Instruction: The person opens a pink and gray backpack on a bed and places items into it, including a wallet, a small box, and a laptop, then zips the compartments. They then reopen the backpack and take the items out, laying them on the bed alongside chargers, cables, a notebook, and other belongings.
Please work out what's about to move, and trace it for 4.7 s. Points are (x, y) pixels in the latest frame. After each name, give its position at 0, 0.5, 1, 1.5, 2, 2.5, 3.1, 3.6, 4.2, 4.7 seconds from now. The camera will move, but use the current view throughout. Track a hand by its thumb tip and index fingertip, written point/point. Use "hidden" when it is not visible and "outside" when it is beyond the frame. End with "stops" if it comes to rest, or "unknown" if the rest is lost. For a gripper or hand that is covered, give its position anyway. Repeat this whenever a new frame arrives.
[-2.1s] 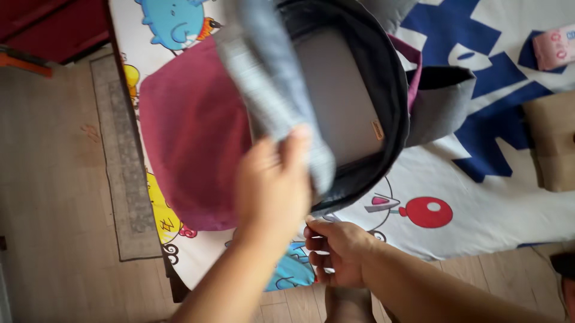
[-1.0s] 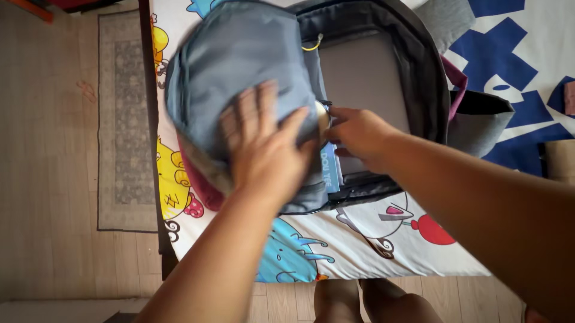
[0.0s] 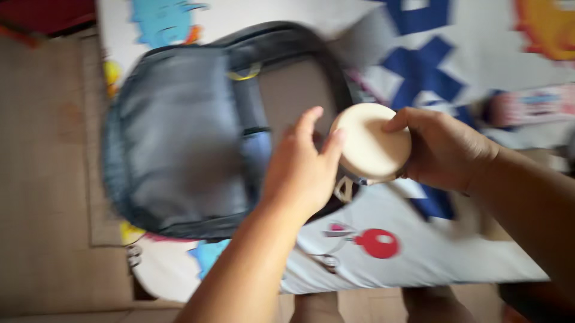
pink and gray backpack: (234, 135) (234, 135) (234, 135) (234, 135) (256, 136) (265, 136) (262, 131) (230, 138) stops
round cream case: (370, 142) outside outside outside stops
small black device: hidden hidden hidden hidden (259, 189) (256, 176) (262, 182) (357, 143) outside outside
left hand: (339, 134)/(314, 112) (561, 133)/(522, 114) (455, 135)/(438, 125) (279, 189)/(276, 177) (221, 203)/(229, 201) (222, 204)/(229, 208) (230, 213)/(237, 209) (346, 131)/(323, 139) outside outside
right hand: (388, 123)/(359, 129) outside outside (364, 110)/(352, 104) (270, 202)/(260, 175) (265, 203)/(251, 170) (289, 206)/(263, 155) (352, 180)/(376, 136) outside outside

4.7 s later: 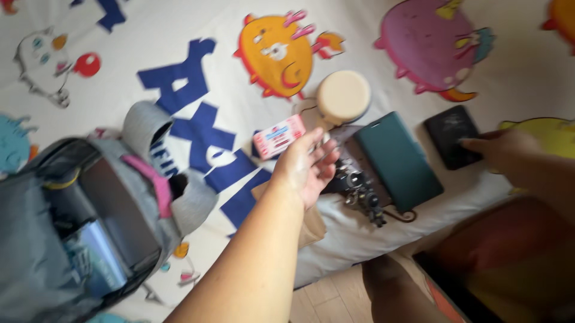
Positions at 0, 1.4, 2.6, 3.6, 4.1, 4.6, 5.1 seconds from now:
pink and gray backpack: (81, 224) (95, 208) (113, 204) (126, 200) stops
white charger with cable: hidden hidden (135, 225) (130, 209) (136, 219) (140, 234) (97, 216)
left hand: (318, 133)/(320, 137) (18, 265)/(16, 239) (56, 238)/(58, 228) (110, 204)/(119, 205) (108, 227)/(111, 210) (117, 247)/(125, 226) (51, 215)/(72, 203)
right hand: (461, 144)/(474, 145) (86, 245)/(84, 239) (137, 223)/(134, 199) (128, 200)/(151, 193) (133, 214)/(150, 200) (155, 243)/(163, 227) (114, 189)/(117, 195)

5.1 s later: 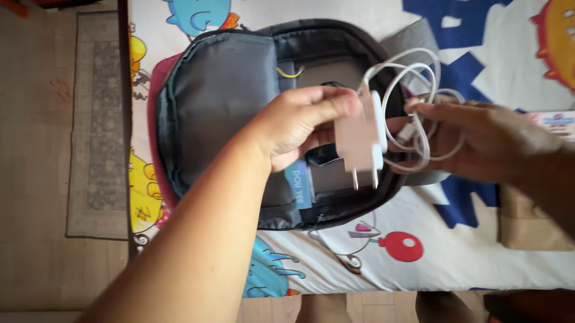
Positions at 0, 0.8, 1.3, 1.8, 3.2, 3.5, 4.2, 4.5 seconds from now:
white charger with cable: (373, 130) outside outside outside hidden hidden hidden outside
black wired mouse: (325, 148) (325, 148) (325, 148) (325, 148) (343, 134) (359, 153) (439, 157) outside
left hand: (344, 105)/(350, 102) outside outside outside (338, 157)/(338, 160) (333, 143)/(337, 149) (367, 138)/(373, 135) outside
right hand: (417, 106)/(396, 115) outside outside outside (350, 137)/(358, 52) (351, 162)/(347, 105) (514, 143)/(458, 158) outside

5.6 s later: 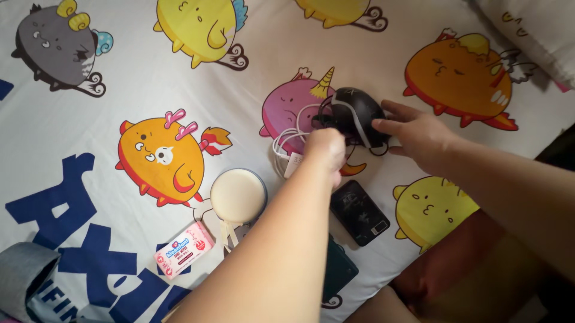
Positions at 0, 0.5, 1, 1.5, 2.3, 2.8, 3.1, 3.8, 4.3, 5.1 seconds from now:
pink and gray backpack: (22, 283) (22, 283) (22, 283) outside outside stops
black wired mouse: (359, 117) (338, 114) hidden hidden hidden hidden hidden hidden hidden (367, 102)
black laptop adapter with cord: hidden hidden hidden outside outside outside outside outside (36, 302) (293, 52)
left hand: (340, 134)/(343, 134) (253, 173)/(254, 159) outside outside outside outside outside outside outside (278, 85)/(279, 90)
right hand: (380, 124)/(385, 105) (328, 124)/(336, 104) outside outside outside outside outside outside outside (297, 80)/(291, 60)

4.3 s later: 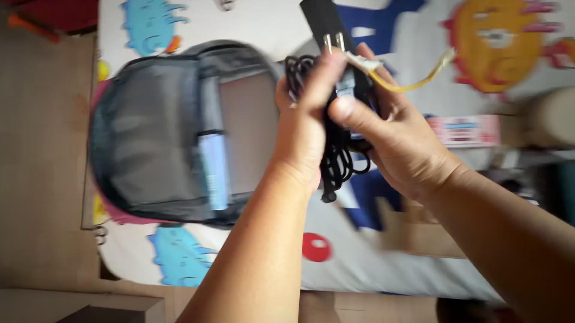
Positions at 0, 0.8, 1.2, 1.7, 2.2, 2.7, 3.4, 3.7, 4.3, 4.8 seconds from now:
black laptop adapter with cord: (334, 99) outside outside outside stops
blue spiral notebook: (214, 170) (214, 170) (214, 170) (214, 170) (214, 170) (215, 154) (198, 147) (248, 148) (402, 106) outside
left hand: (326, 51)/(325, 63) outside outside outside (269, 133)/(270, 129) (235, 175)/(207, 169) (209, 157)/(215, 161) (210, 149)/(221, 149) (292, 109)/(310, 112) (529, 82)/(507, 78)
right hand: (341, 99)/(346, 54) outside outside outside (342, 113)/(325, 115) (240, 158)/(224, 126) (210, 142)/(218, 126) (285, 96)/(283, 95) (504, 9)/(458, 27) outside

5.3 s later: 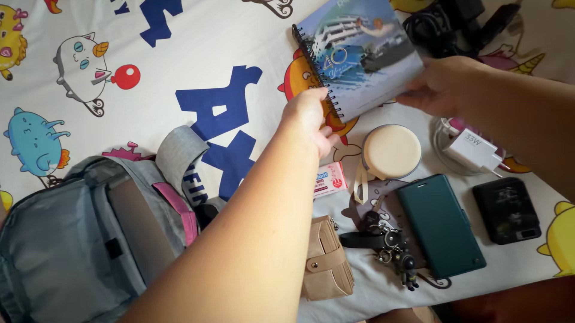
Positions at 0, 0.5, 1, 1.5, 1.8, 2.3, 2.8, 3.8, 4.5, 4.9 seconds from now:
pink and gray backpack: (90, 242) (90, 242) (90, 242) (82, 233) (19, 243) (42, 253) (42, 253) hidden (22, 275) (56, 254)
blue spiral notebook: (358, 54) (335, 61) hidden hidden hidden hidden hidden hidden hidden hidden
gray Lenovo laptop: (144, 224) (144, 224) (144, 224) (144, 224) (144, 224) (144, 224) (135, 212) (91, 251) (59, 249) (68, 246)
left hand: (325, 90)/(317, 102) (187, 173)/(166, 165) (110, 244)/(116, 225) (15, 281)/(12, 248) outside (143, 238)/(151, 224) (135, 246)/(129, 221) unknown
right hand: (409, 77)/(403, 73) (304, 117)/(297, 109) (180, 223)/(174, 209) (182, 203)/(175, 179) (112, 195)/(90, 169) (173, 208)/(161, 185) (161, 227)/(163, 208) (88, 267)/(116, 224) (58, 235)/(79, 226) (58, 210)/(79, 198)

